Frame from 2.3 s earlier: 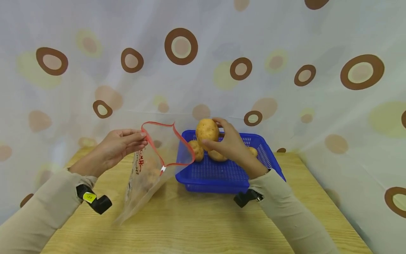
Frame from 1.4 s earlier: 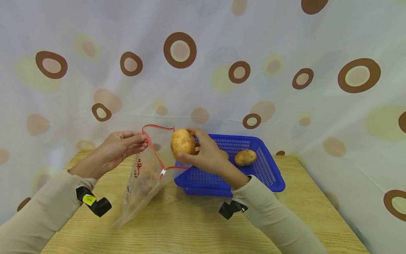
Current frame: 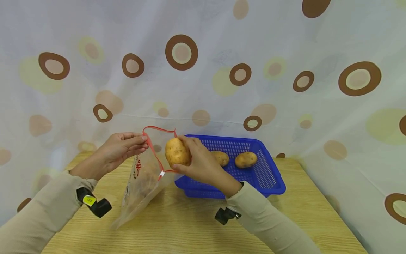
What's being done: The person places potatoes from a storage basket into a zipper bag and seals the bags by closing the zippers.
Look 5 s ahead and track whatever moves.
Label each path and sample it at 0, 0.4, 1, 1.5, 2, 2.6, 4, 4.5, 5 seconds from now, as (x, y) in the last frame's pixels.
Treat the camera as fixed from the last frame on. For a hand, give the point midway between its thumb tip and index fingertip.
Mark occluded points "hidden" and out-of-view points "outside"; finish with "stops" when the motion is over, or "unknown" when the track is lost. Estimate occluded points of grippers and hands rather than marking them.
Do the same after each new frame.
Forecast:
plump yellow potato: (177, 153) (178, 154) (153, 167) (154, 157) stops
oval yellow potato: (246, 159) (246, 159) (246, 159) (246, 159) (246, 159) (245, 160) (241, 160) (237, 151) (226, 141)
right hand: (181, 150) (182, 151) (189, 148) (213, 137) (235, 135) (241, 149) (245, 156) (241, 147) (231, 136)

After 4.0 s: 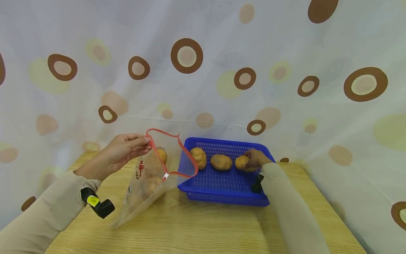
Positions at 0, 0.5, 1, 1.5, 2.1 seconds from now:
oval yellow potato: (245, 163) (242, 154) (231, 143) (216, 144) (194, 153)
right hand: (248, 160) (245, 150) (235, 139) (222, 140) (199, 149)

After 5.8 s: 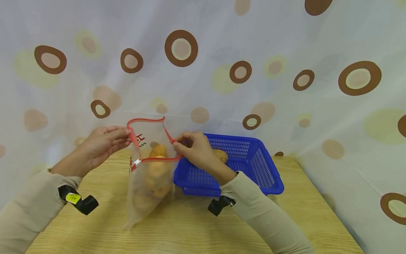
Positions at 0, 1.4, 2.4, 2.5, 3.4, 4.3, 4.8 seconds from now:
plump yellow potato: (158, 155) (148, 157) (151, 158) stops
oblong brownish potato: (218, 157) (218, 157) (216, 158) (216, 158) (222, 151) (220, 132) (196, 135)
left hand: (137, 130) (139, 130) (144, 135) stops
right hand: (179, 143) (216, 129) (220, 154) (220, 155) (225, 147) (225, 128) (202, 130)

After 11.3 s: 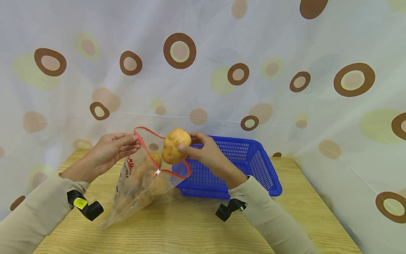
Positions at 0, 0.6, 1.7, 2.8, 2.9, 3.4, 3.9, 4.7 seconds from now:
lumpy yellow potato: (176, 146) (163, 158) (149, 172) (146, 172) (146, 172) (145, 171) (152, 169) (158, 171)
left hand: (145, 138) (145, 138) (148, 140) (140, 136) (140, 136) (137, 137) (118, 132) (141, 129)
right hand: (187, 141) (174, 155) (165, 165) (167, 170) (168, 170) (166, 166) (173, 155) (179, 149)

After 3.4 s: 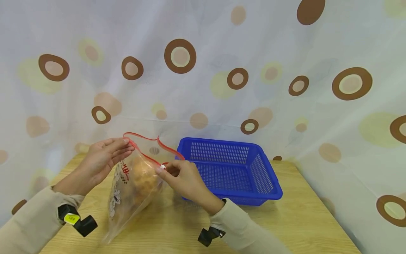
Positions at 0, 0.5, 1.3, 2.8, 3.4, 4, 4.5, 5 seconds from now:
clear zipper bag with red seal: (138, 182) (143, 181) (147, 180) (136, 178) stops
lumpy yellow potato: (145, 174) (152, 172) (158, 174) (154, 169) (157, 162) hidden hidden hidden
left hand: (137, 140) (119, 135) (142, 132) (98, 146) (96, 144) (95, 148) (95, 150) unknown
right hand: (166, 169) (173, 158) (179, 152) (181, 150) (183, 144) (180, 145) (186, 148) (186, 148)

